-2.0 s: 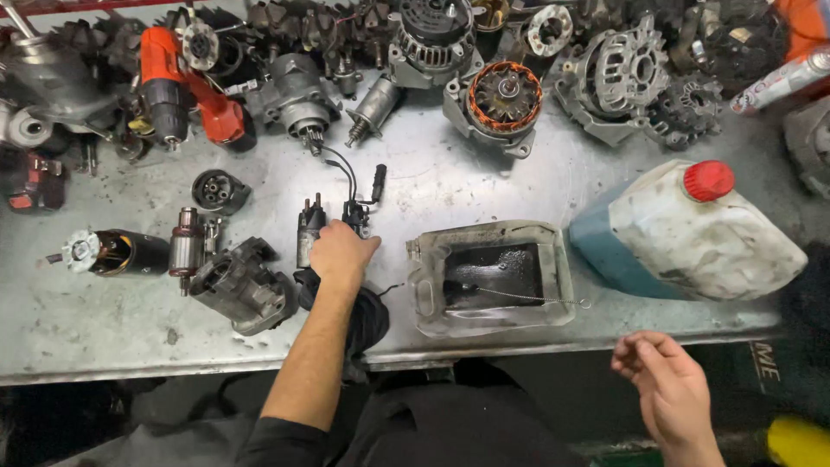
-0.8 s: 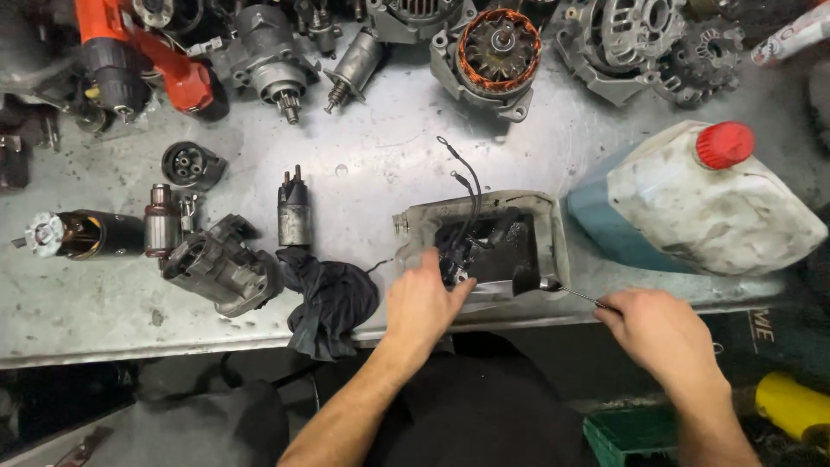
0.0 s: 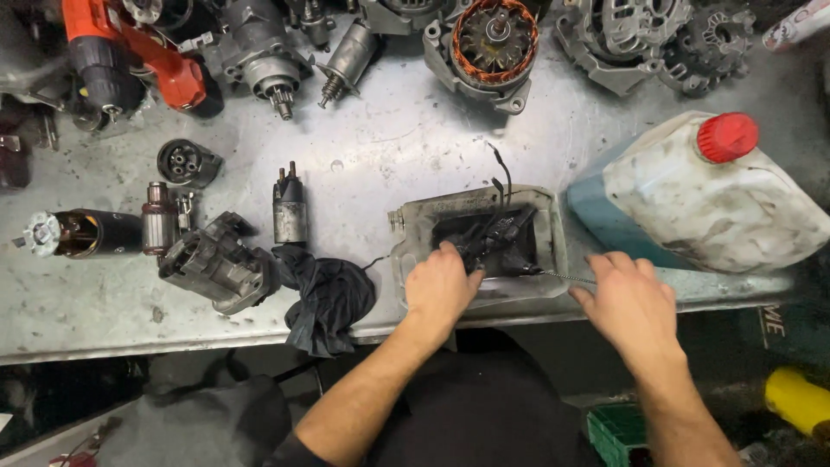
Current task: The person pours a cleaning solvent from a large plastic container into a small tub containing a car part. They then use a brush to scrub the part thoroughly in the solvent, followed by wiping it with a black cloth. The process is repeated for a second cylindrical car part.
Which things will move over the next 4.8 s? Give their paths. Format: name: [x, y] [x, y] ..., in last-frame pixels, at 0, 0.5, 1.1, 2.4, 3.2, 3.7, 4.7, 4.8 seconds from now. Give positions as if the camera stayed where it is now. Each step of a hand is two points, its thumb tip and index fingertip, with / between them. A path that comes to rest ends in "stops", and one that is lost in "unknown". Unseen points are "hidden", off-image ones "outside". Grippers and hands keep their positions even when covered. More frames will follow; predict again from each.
wire-handled brush: [577, 279] [614, 292] stops
large plastic solvent jug: [698, 201] [698, 201] [747, 218] [762, 196] [751, 188] [742, 192] [726, 186] [720, 180]
red screw cap: [728, 136] [728, 136] [774, 148] outside outside outside [409, 230] [389, 237]
left hand: [481, 275]/[447, 259] [453, 284]/[437, 262] [753, 176]/[806, 136] [785, 166]/[793, 65] [795, 149]/[802, 72] [772, 162]/[798, 88] [408, 205]/[377, 200] [395, 217]/[362, 214]
right hand: [576, 293]/[594, 261] [770, 292]/outside [719, 271]/[807, 202] [720, 250]/[807, 173] [709, 241]/[792, 166] [711, 243]/[787, 175] [723, 225]/[817, 173] [735, 221]/[793, 169]

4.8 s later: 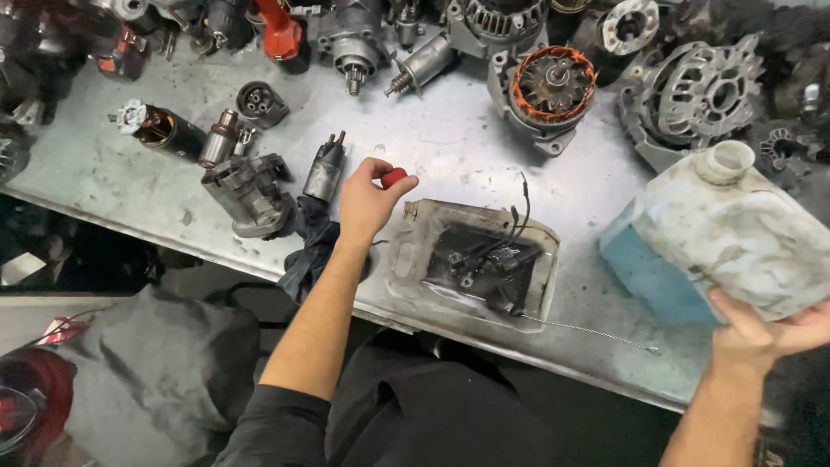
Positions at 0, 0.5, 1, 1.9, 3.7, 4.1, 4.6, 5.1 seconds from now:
black car part with wires: [482, 263] [482, 263] [482, 263] [465, 253] [488, 253] stops
large plastic solvent jug: [720, 241] [741, 287] [741, 304] [733, 307] outside [499, 418] [493, 391] [494, 386]
left hand: [413, 182]/[389, 172] [399, 193]/[381, 181] [472, 214]/[455, 209] [447, 270]/[426, 262] [515, 453]/[562, 359] [437, 405]/[467, 340] [440, 384]/[457, 334] [444, 382]/[457, 337]
right hand: [724, 286]/[799, 254] [745, 341]/[801, 324] [708, 348]/[796, 332] [718, 350]/[796, 339] unknown

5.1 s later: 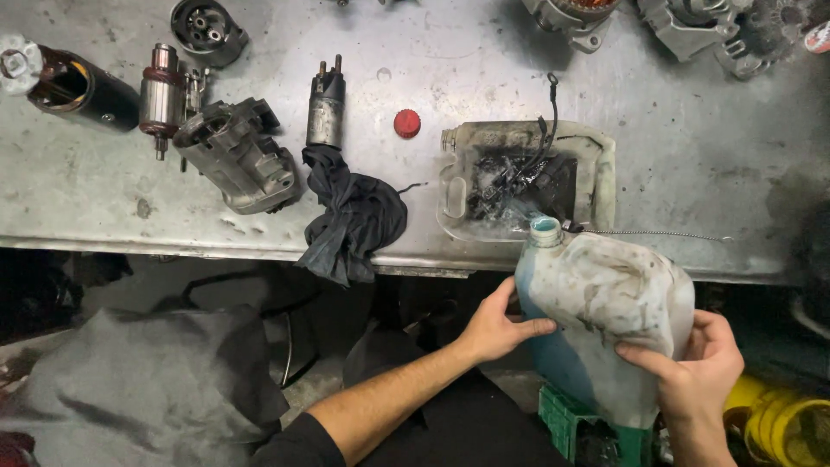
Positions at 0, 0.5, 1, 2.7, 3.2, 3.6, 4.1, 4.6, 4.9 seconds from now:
large plastic solvent jug: [604, 318] [607, 318] [608, 319] outside outside [829, 165] [741, 187] [726, 175] [726, 175]
black cloth: [353, 218] [353, 218] [353, 218] [353, 218] [353, 218] [353, 218] [358, 229] [342, 231] [316, 243]
left hand: [554, 328]/[537, 278] [555, 327]/[537, 276] [556, 326]/[537, 274] outside outside/[829, 99] [757, 166]/[761, 102] [369, 178]/[353, 167] [322, 202]/[291, 198] [299, 183]/[280, 179]

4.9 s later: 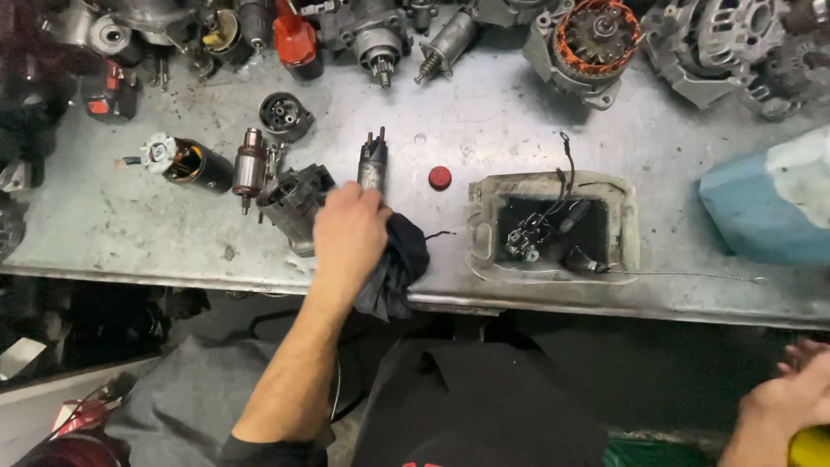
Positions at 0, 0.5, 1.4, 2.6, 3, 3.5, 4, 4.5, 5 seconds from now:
black car part with wires: [537, 231] [537, 231] [537, 231] [569, 225] [573, 226] [563, 216] [547, 218] [543, 213] [538, 213]
wire-handled brush: [661, 274] [661, 274] [661, 274] [661, 274] [670, 276] [651, 267] [618, 252] [620, 256] [609, 268]
black cloth: [396, 266] [420, 176] [444, 174] [431, 183] stops
left hand: [389, 211]/[374, 208] outside [556, 169]/[541, 183] [592, 191]/[565, 193] [584, 204]/[567, 198] [565, 184]/[548, 181] [547, 187]/[527, 183] [531, 182]/[512, 182] [532, 181]/[513, 184]
right hand: [820, 364]/[802, 350] [814, 353]/[806, 353] [739, 300]/[744, 303] [718, 285]/[732, 281] [700, 276]/[696, 273] [640, 264]/[641, 259] [599, 246]/[594, 243] [577, 238]/[580, 229] [577, 259]/[568, 240]

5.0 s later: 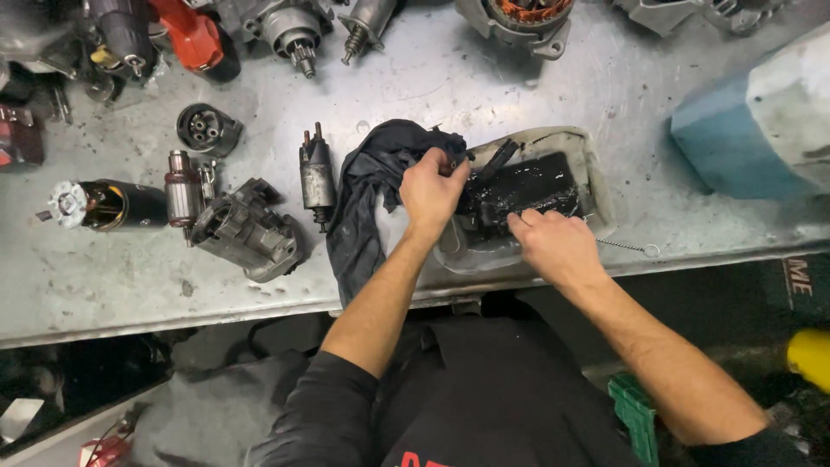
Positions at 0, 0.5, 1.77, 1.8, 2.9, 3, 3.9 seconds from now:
wire-handled brush: [564, 233] [591, 207] [556, 218] [556, 218] [574, 206] [581, 209] [568, 214]
right hand: [529, 235]/[517, 216] [546, 205]/[545, 204] [521, 223]/[515, 214] [523, 223]/[518, 217] [537, 215]/[539, 214] stops

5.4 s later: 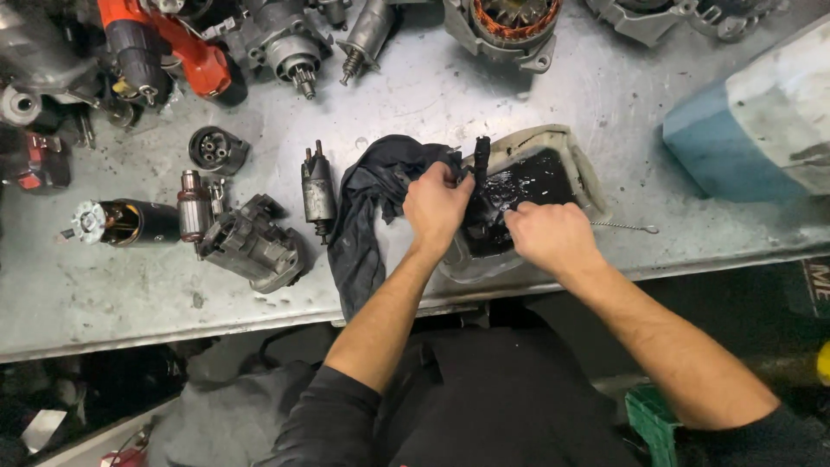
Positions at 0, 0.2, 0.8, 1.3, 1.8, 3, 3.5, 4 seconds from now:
black car part with wires: [482, 197] [479, 198] [479, 194] [480, 201] [479, 202] [494, 192] stops
wire-handled brush: [564, 221] [573, 220] [559, 225] [575, 226] [572, 220] [580, 231] [603, 224] [598, 225]
left hand: [470, 177]/[451, 183] [470, 176]/[452, 182] [475, 179]/[456, 182] [475, 178]/[456, 182] [476, 181]/[456, 187] [487, 190]/[463, 193] [472, 207]/[475, 190] [494, 195]/[476, 182]
right hand: [518, 222]/[527, 225] [523, 219]/[531, 225] [520, 227]/[527, 231] [528, 232]/[532, 235] [539, 227]/[541, 231] [535, 229]/[541, 231] [558, 222]/[562, 215] [557, 221]/[563, 212]

